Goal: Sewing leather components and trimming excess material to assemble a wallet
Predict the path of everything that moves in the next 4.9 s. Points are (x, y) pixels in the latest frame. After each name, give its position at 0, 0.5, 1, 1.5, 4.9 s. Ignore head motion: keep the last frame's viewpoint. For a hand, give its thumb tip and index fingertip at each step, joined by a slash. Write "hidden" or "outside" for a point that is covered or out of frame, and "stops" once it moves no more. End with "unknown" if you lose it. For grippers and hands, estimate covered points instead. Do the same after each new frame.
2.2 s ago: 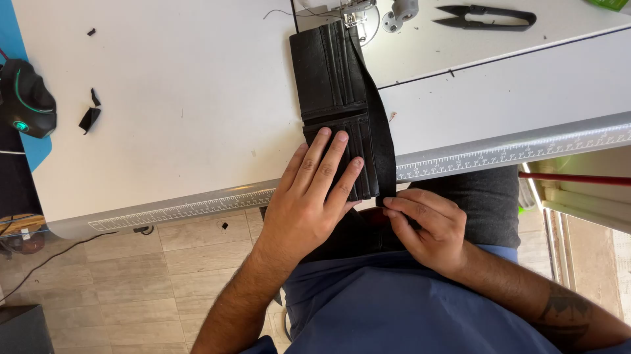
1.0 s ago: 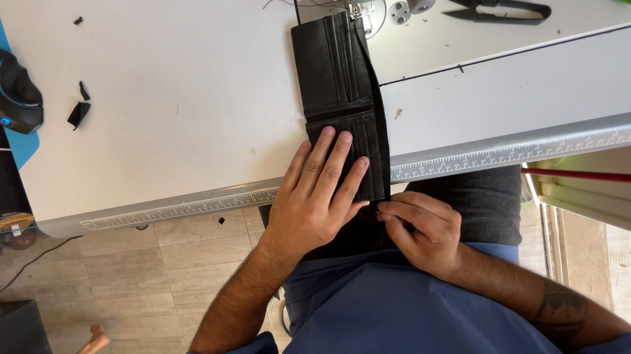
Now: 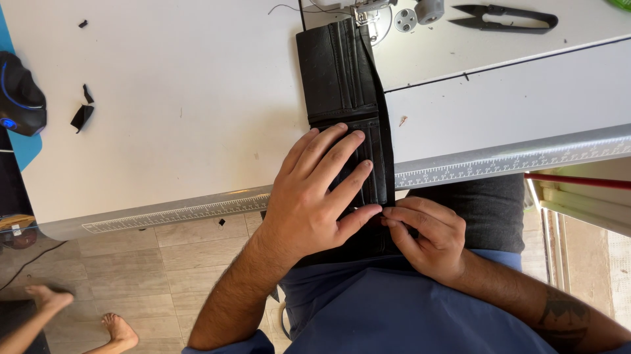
left hand: (383, 203)/(367, 164) (388, 181)/(368, 137) (385, 182)/(371, 121) (385, 180)/(369, 120) (374, 144)/(350, 134)
right hand: (389, 217)/(386, 212) (389, 213)/(387, 210) (405, 216)/(403, 200) (395, 115)/(384, 97) (537, 105)/(522, 83)

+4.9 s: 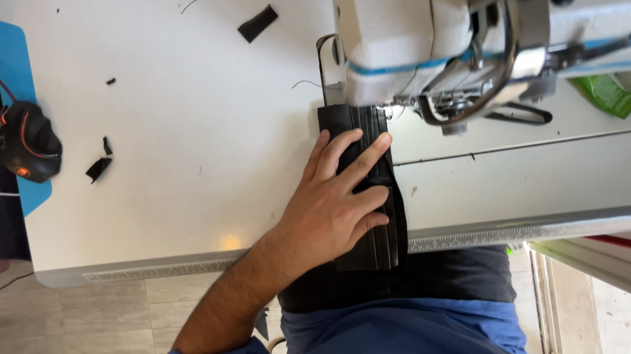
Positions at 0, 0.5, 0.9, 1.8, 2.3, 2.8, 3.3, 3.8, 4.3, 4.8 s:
black leather wallet with edge strip: (361, 181) (357, 182) (358, 179) (357, 174) (358, 172) (357, 175) (356, 174) (357, 172) (357, 165) (358, 164)
left hand: (390, 213)/(368, 203) (385, 218)/(366, 205) (385, 214)/(366, 203) (384, 205)/(365, 196) (383, 203)/(366, 196) (384, 205)/(363, 199) (380, 209)/(364, 198) (380, 207)/(363, 195) (380, 203)/(364, 187) (384, 197)/(365, 188)
right hand: (549, 210)/(535, 189) (412, 170)/(399, 150) (399, 164)/(388, 136) (418, 156)/(430, 121) (419, 158)/(430, 119) (416, 161)/(424, 130) (405, 163)/(388, 133) (403, 158)/(387, 127) (406, 157)/(390, 123) (395, 165)/(404, 163)

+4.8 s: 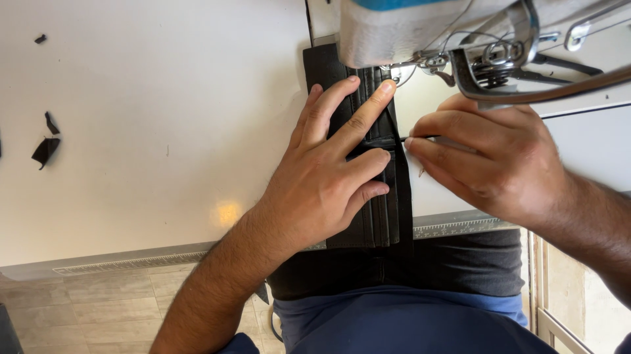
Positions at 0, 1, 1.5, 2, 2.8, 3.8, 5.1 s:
black leather wallet with edge strip: (358, 144) (357, 146) (358, 147) (361, 149) (359, 150) (355, 142) (352, 123)
left hand: (390, 183)/(367, 174) (389, 181)/(372, 172) (391, 189)/(380, 166) (393, 184)/(388, 163) (391, 188)/(386, 161) (381, 183)/(370, 166) (380, 163)/(376, 131)
right hand: (405, 146)/(416, 143) (416, 233)/(412, 224) (418, 234)/(412, 224) (418, 172)/(412, 144) (421, 159)/(400, 142) (417, 156)/(393, 138) (411, 133)/(388, 112)

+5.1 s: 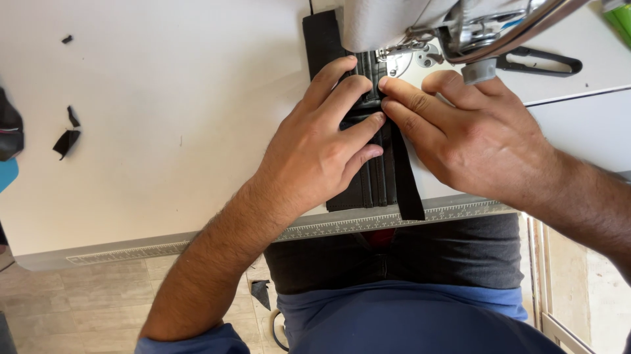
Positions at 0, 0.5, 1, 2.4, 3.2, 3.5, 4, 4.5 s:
black leather wallet with edge strip: (355, 108) (353, 100) (355, 96) (358, 96) stops
left hand: (381, 146)/(377, 116) (379, 139)/(378, 104) (384, 133)/(381, 102) (377, 193)/(387, 97) (378, 206)/(388, 107) stops
right hand: (410, 117)/(389, 98) (418, 115)/(389, 89) (424, 118)/(409, 100) (417, 195)/(415, 198) (419, 197)/(413, 195) (421, 196)/(412, 195) (419, 206)/(412, 194) (418, 199)/(410, 195)

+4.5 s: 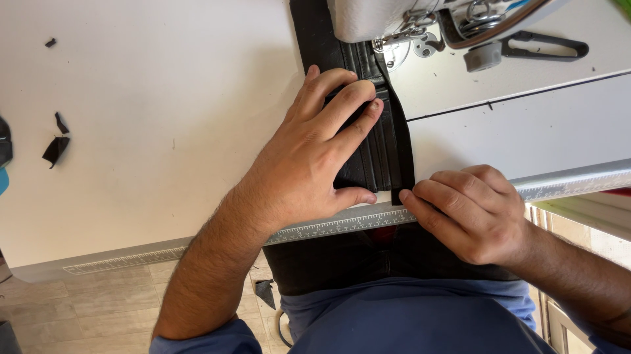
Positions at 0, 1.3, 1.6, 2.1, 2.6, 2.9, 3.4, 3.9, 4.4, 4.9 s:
left hand: (374, 205)/(379, 105) (373, 202)/(381, 101) (372, 202)/(379, 102) (370, 205)/(380, 106) (374, 204)/(382, 104) (374, 203)/(377, 105) (374, 203)/(377, 105) (373, 202)/(375, 102) (373, 199)/(374, 98) (372, 191)/(374, 88)
right hand: (414, 197)/(406, 193) (409, 131)/(399, 113) (410, 121)/(395, 113) (415, 120)/(392, 112) (415, 125)/(391, 99) (411, 124)/(386, 101) (412, 123)/(383, 99) (414, 120)/(383, 96) (414, 118)/(383, 88) (412, 116)/(383, 82)

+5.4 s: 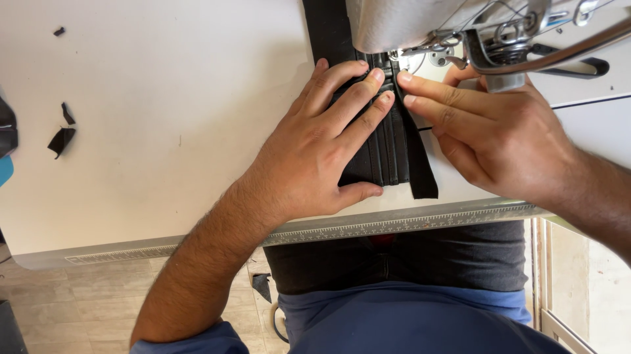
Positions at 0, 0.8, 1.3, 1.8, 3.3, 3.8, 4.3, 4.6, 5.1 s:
left hand: (380, 196)/(390, 96) (383, 198)/(391, 97) (383, 190)/(388, 97) (385, 188)/(390, 95) (392, 190)/(398, 108) (399, 179)/(395, 114) (395, 180)/(391, 111) (396, 181)/(391, 110) (398, 182)/(389, 99)
right hand: (438, 123)/(410, 101) (428, 123)/(406, 108) (423, 134)/(425, 138) (427, 197)/(426, 191) (422, 208)/(415, 198) (425, 213)/(419, 200) (413, 136)/(410, 126) (415, 139)/(407, 126) (417, 141)/(409, 128)

